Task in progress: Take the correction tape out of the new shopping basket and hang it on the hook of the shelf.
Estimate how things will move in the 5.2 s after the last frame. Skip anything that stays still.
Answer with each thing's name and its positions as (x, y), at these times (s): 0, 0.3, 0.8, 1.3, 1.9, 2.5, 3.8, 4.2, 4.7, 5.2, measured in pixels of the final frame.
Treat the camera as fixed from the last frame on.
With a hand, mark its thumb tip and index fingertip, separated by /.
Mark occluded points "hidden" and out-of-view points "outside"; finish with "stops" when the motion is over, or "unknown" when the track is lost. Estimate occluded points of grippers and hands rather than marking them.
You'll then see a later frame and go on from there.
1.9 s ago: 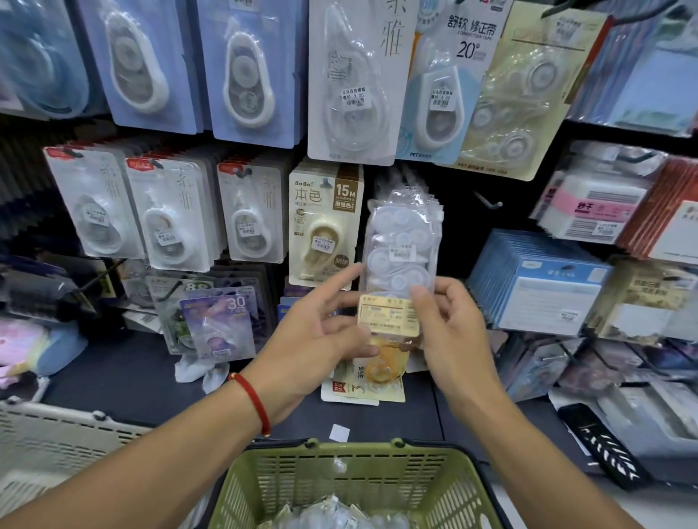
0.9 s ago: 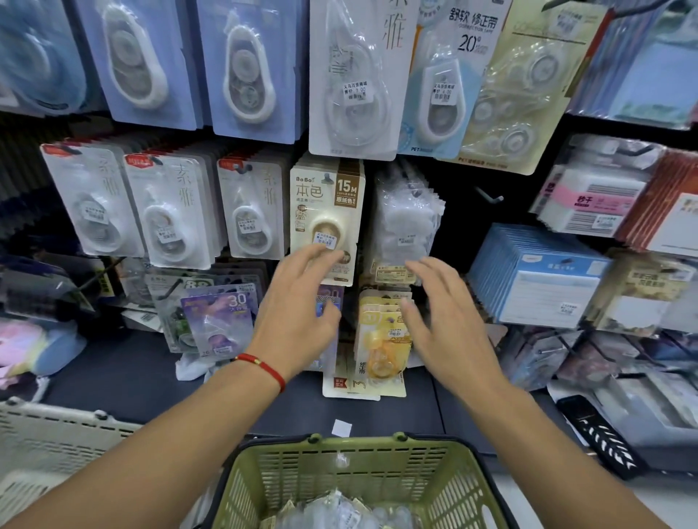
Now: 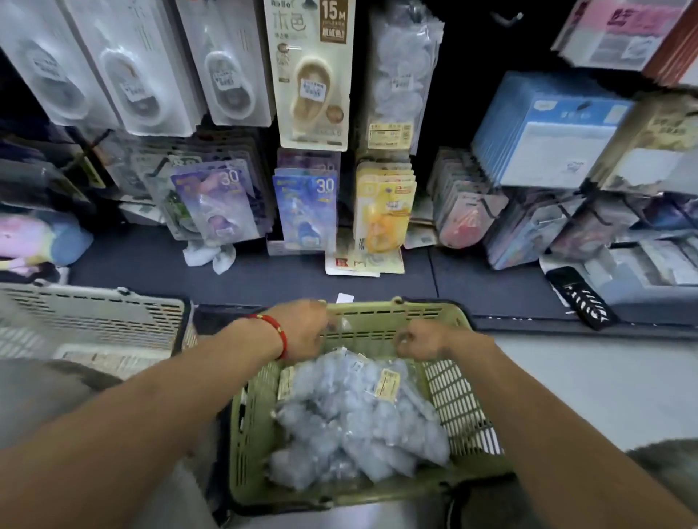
clear correction tape pack with yellow label: hidden hidden hidden hidden hidden hidden (400, 359) (421, 209) outside (420, 7)
left hand: (316, 337)/(333, 323) (303, 450)/(310, 433) (342, 417)/(345, 417) (275, 397)/(273, 389) (339, 376)/(323, 377) (327, 406)/(302, 388) (365, 367)/(365, 357) (408, 238)/(376, 213) (349, 130)/(313, 81) (327, 100)/(272, 56)
right hand: (396, 348)/(398, 351) (385, 414)/(381, 379) (372, 409)/(390, 387) (318, 382)/(327, 347) (361, 388)/(361, 391) (423, 374)/(416, 370) (401, 350)/(398, 346) (416, 223)/(420, 222) (441, 60)/(440, 103) (420, 67)/(420, 107)

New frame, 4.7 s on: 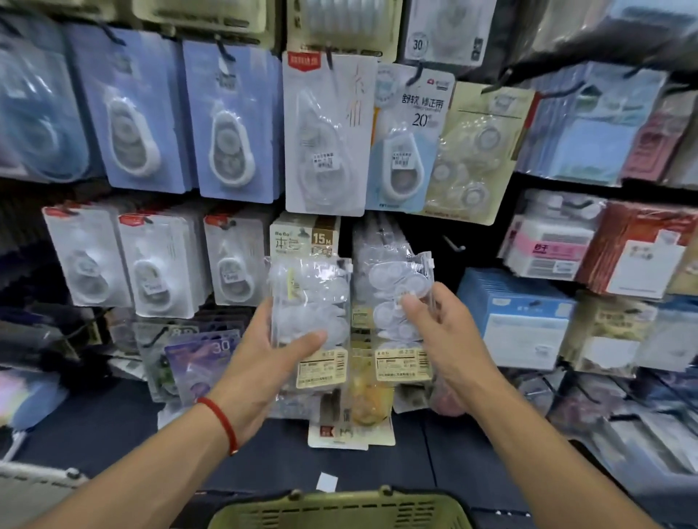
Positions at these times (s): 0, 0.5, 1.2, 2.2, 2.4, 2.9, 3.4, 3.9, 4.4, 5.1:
clear correction tape pack with yellow label: (400, 319) (371, 295) (363, 293) (385, 280) stops
clear correction tape pack with yellow label: hidden hidden (291, 313) (356, 332) (438, 318) (448, 315) (379, 406) (385, 345) (461, 311) (440, 246)
left hand: (328, 333)/(302, 289) (309, 310)/(270, 269) (318, 331)/(300, 292) (354, 345)/(343, 313) (344, 344)/(346, 315) (347, 342)/(348, 315) (357, 380)/(354, 333) (372, 391)/(355, 328) (342, 355)/(344, 315) (358, 360)/(357, 315)
right hand: (402, 285)/(408, 305) (389, 278)/(393, 303) (387, 298)/(398, 286) (374, 332)/(365, 336) (454, 312)/(446, 313) (461, 306)/(456, 314) (382, 375)/(381, 368) (417, 323)/(412, 326) (483, 286)/(480, 313) (460, 294)/(467, 285)

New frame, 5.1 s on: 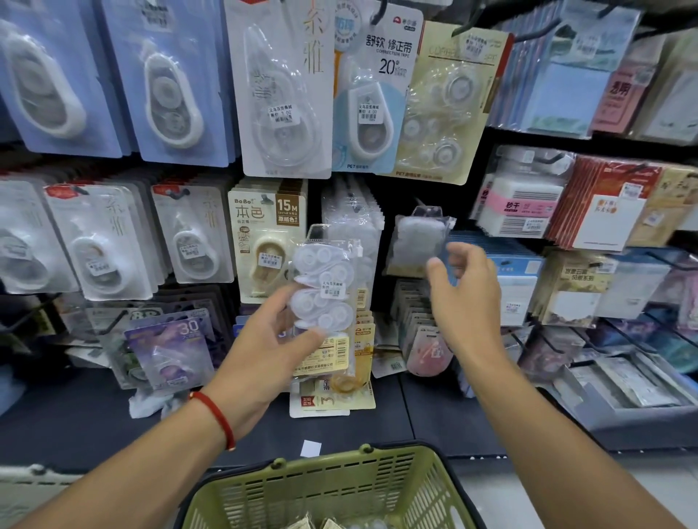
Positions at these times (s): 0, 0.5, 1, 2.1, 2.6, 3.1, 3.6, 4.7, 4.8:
green shopping basket: (327, 491) (327, 491) (327, 491) (327, 491) outside outside outside stops
clear correction tape pack with yellow label: (323, 305) (408, 272) (424, 274) (398, 245) stops
left hand: (332, 330)/(328, 284) (377, 335)/(374, 291) (402, 329)/(402, 286) (302, 387)/(320, 366) outside/(220, 486) outside/(284, 483) outside/(356, 490) outside outside
right hand: (433, 257)/(440, 247) (428, 266)/(409, 285) (446, 262)/(434, 291) (407, 328)/(398, 315) (478, 527)/(486, 476) outside/(452, 510) outside outside outside

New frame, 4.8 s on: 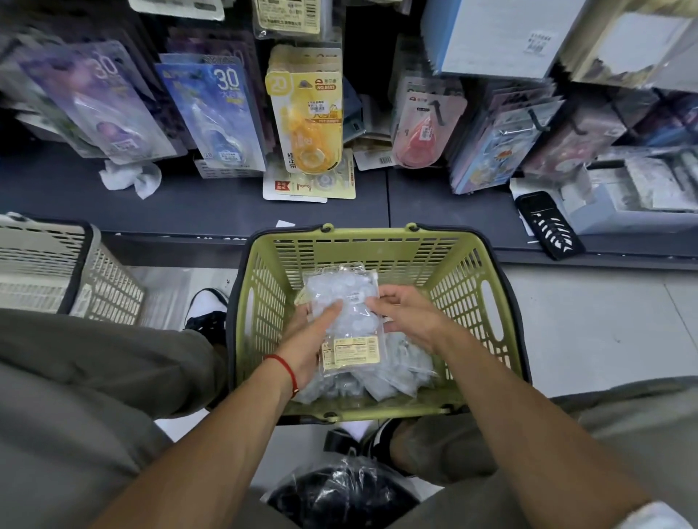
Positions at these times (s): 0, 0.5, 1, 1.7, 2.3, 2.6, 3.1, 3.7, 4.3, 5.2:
clear correction tape pack with yellow label: hidden (390, 323) (379, 267) outside outside outside outside hidden hidden hidden
clear correction tape pack with yellow label: (347, 320) (321, 324) (323, 273) outside outside outside outside outside outside hidden
left hand: (341, 307)/(333, 306) (324, 319)/(304, 308) (335, 268)/(302, 252) outside outside outside outside outside outside outside
right hand: (365, 301)/(359, 300) (403, 348)/(394, 341) (400, 250)/(383, 249) outside outside outside outside outside outside outside

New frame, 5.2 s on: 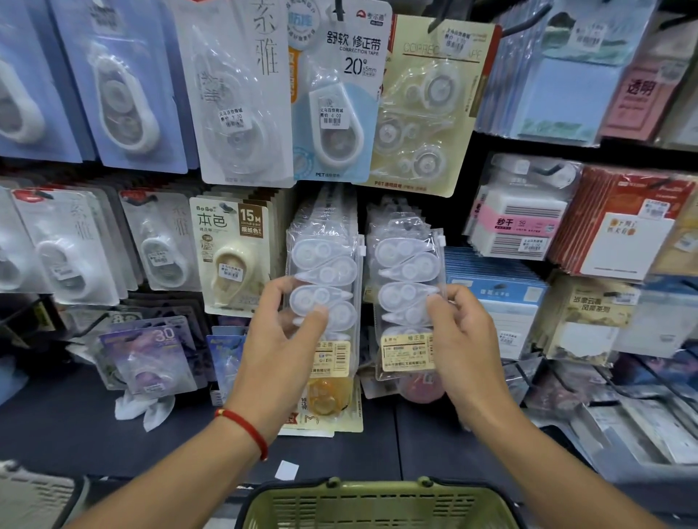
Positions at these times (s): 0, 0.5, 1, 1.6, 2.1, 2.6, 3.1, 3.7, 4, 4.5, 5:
clear correction tape pack with yellow label: (408, 303) (406, 300) (399, 249) hidden hidden hidden hidden hidden hidden hidden hidden
clear correction tape pack with yellow label: (324, 305) (318, 302) (351, 313) (409, 295) (406, 299) (395, 246) (387, 227) (384, 221) stops
left hand: (323, 305)/(315, 281) (321, 302)/(310, 276) (352, 330)/(346, 296) (373, 350)/(377, 303) (374, 346)/(371, 302) (318, 339)/(336, 276) (303, 345)/(328, 293) outside outside outside outside
right hand: (430, 292)/(423, 308) (431, 289)/(419, 302) (368, 318)/(372, 314) (432, 293)/(427, 301) (427, 294)/(426, 296) (372, 306)/(378, 258) (373, 282)/(377, 253) outside outside outside outside

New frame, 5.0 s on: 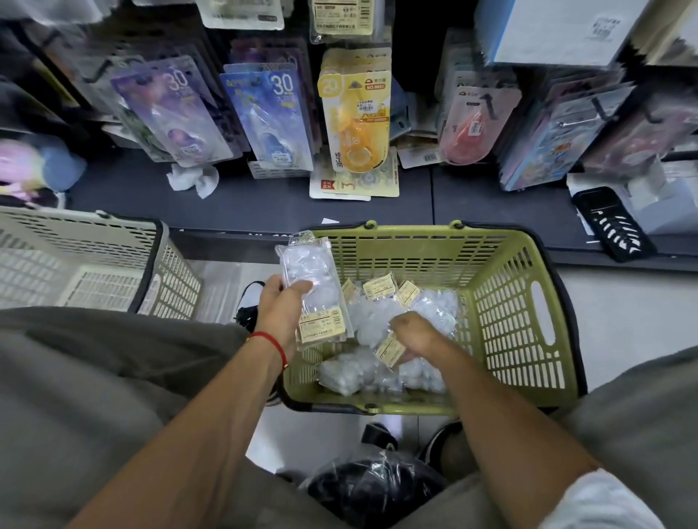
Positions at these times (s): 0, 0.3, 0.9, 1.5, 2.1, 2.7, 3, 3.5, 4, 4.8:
clear correction tape pack with yellow label: hidden (353, 370) (344, 375) (411, 273) (397, 204) outside outside outside outside hidden
clear correction tape pack with yellow label: (409, 329) (398, 283) (318, 276) (321, 279) (339, 177) outside outside outside outside outside
clear correction tape pack with yellow label: (314, 290) (328, 300) hidden hidden hidden hidden hidden hidden hidden outside
left hand: (308, 284)/(303, 279) (321, 288)/(318, 284) (318, 277)/(299, 268) (323, 276)/(303, 266) (349, 193)/(326, 173) outside outside outside outside outside
right hand: (392, 322)/(389, 335) (416, 311)/(404, 311) (355, 379)/(342, 363) (425, 271)/(428, 244) (399, 240)/(445, 182) outside outside outside outside outside

